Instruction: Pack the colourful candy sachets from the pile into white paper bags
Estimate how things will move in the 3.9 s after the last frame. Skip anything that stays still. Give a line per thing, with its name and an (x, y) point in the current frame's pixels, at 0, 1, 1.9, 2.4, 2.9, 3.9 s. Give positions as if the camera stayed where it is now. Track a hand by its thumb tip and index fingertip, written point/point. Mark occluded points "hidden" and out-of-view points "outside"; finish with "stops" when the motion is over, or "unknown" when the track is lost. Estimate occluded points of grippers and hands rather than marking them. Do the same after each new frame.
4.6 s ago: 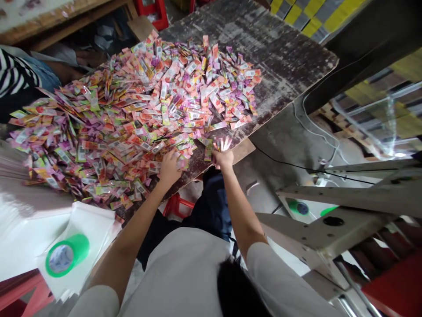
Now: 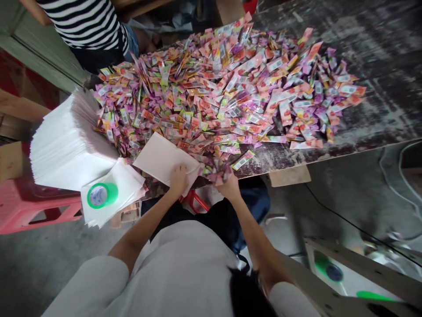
white paper bag: (165, 161) (160, 161) (162, 160) (168, 155) (178, 145) (167, 151)
bunch of pink candy sachets: (218, 171) (194, 165) (188, 171) hidden hidden hidden
left hand: (185, 176)/(187, 169) (182, 176)/(186, 171) (176, 178)/(178, 176) (191, 191)/(189, 186) (183, 184)/(182, 176) (182, 171)/(181, 168)
right hand: (212, 177)/(217, 171) (196, 178)/(198, 166) (194, 174)/(196, 165) (192, 174)/(197, 166) (188, 182)/(187, 175) (175, 185)/(174, 174)

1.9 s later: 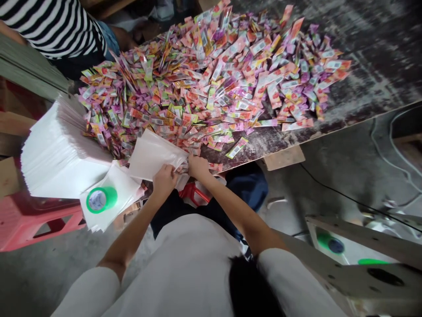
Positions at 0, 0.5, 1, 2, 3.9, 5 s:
white paper bag: (156, 158) (162, 153) (170, 141) (159, 149) (154, 155) (157, 157)
white paper bag: hidden (144, 165) (144, 165) (137, 167) (156, 182) (156, 182)
left hand: (172, 174)/(174, 172) (188, 185)/(186, 180) (180, 179)/(178, 172) (176, 166)/(176, 164) (169, 185)/(168, 176) (160, 176)/(163, 177)
right hand: (190, 168)/(191, 159) (188, 169)/(192, 160) (184, 177)/(183, 171) (172, 181)/(170, 170) (168, 187)/(162, 182) (171, 187)/(170, 187)

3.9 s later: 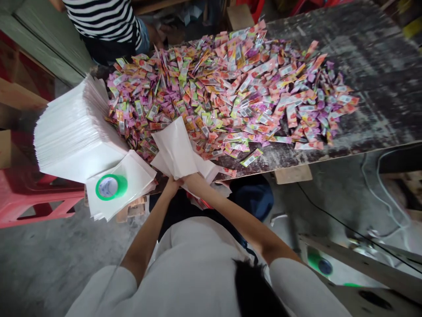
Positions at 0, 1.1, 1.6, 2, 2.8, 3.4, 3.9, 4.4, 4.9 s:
white paper bag: (175, 149) (178, 151) (178, 156) (175, 158) (178, 156) (178, 157) (181, 155) (188, 152) outside
white paper bag: (196, 167) (196, 167) (196, 167) (196, 167) (196, 167) (196, 167) (196, 167) (196, 167) (184, 167)
left hand: (186, 181)/(185, 172) (181, 170)/(181, 172) (180, 173)/(179, 174) (167, 176)/(167, 165) (182, 196)/(185, 173) (173, 180)/(178, 174) (170, 166)/(164, 164) unknown
right hand: (185, 183)/(179, 176) (188, 183)/(185, 183) (196, 190)/(197, 192) (250, 194)/(245, 186) (203, 172)/(201, 175) (202, 171)/(201, 170) (197, 165)/(198, 162) (198, 156)/(203, 152) outside

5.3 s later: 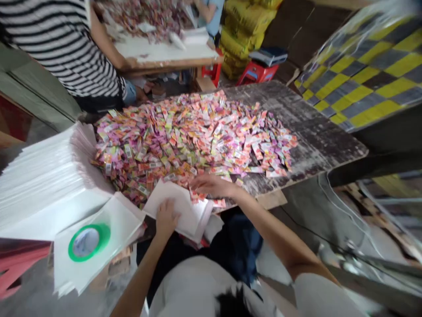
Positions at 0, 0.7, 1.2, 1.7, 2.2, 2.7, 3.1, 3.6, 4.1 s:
white paper bag: (177, 210) (186, 207) (181, 212) stops
bunch of green and pink candy sachets: hidden hidden (237, 178) (240, 180) (197, 152) (206, 152) (170, 149) (188, 146) (169, 160)
bunch of purple and green candy sachets: hidden hidden hidden (192, 165) (182, 155) (148, 146) (151, 141) (150, 142) hidden
left hand: (178, 212)/(176, 200) (193, 191)/(197, 191) (212, 172)/(206, 168) (197, 169)/(193, 168) (192, 160)/(188, 161) (159, 144)/(153, 146) (159, 145)/(155, 145) (155, 140)/(150, 143) unknown
right hand: (196, 189)/(190, 185) (220, 198)/(218, 197) (234, 182)/(244, 183) (240, 187)/(244, 186) (196, 158)/(198, 157) (207, 158)/(206, 154) (174, 156)/(175, 152) (184, 146)/(184, 145) (170, 168)/(172, 166)

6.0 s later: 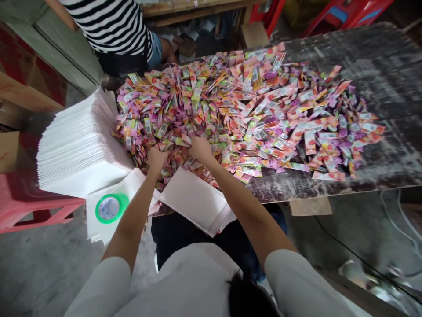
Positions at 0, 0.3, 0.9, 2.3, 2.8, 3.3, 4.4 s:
bunch of green and pink candy sachets: (185, 141) (219, 117) (180, 145) (182, 147) (207, 139) (189, 130) (194, 163)
bunch of purple and green candy sachets: (160, 146) (148, 147) hidden hidden (153, 149) (154, 156) (165, 165)
left hand: (170, 151)/(164, 151) (160, 148)/(154, 146) unknown
right hand: (188, 148)/(189, 144) (204, 117)/(203, 117) (173, 156)/(177, 146) (188, 158)/(185, 154) (195, 146)/(200, 144) (186, 142)/(191, 136) (194, 168)/(195, 161)

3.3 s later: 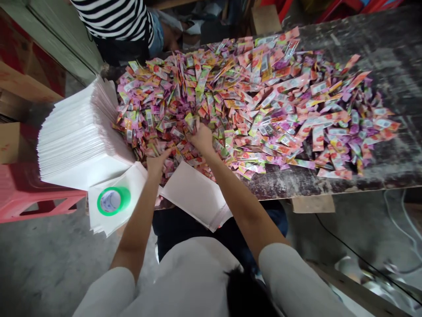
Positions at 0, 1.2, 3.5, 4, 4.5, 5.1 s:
bunch of green and pink candy sachets: (192, 124) (197, 159) (253, 184) (247, 186) (254, 195) (267, 207)
bunch of purple and green candy sachets: (156, 151) (167, 160) (229, 224) (233, 228) (232, 233) (230, 239)
left hand: (169, 149)/(161, 151) (171, 149)/(168, 151) (237, 228)/(235, 216) (241, 233)/(240, 221) unknown
right hand: (188, 138)/(194, 130) (197, 164)/(198, 157) (233, 194)/(236, 180) (231, 193)/(235, 181) (241, 198)/(240, 186) (253, 210)/(246, 196)

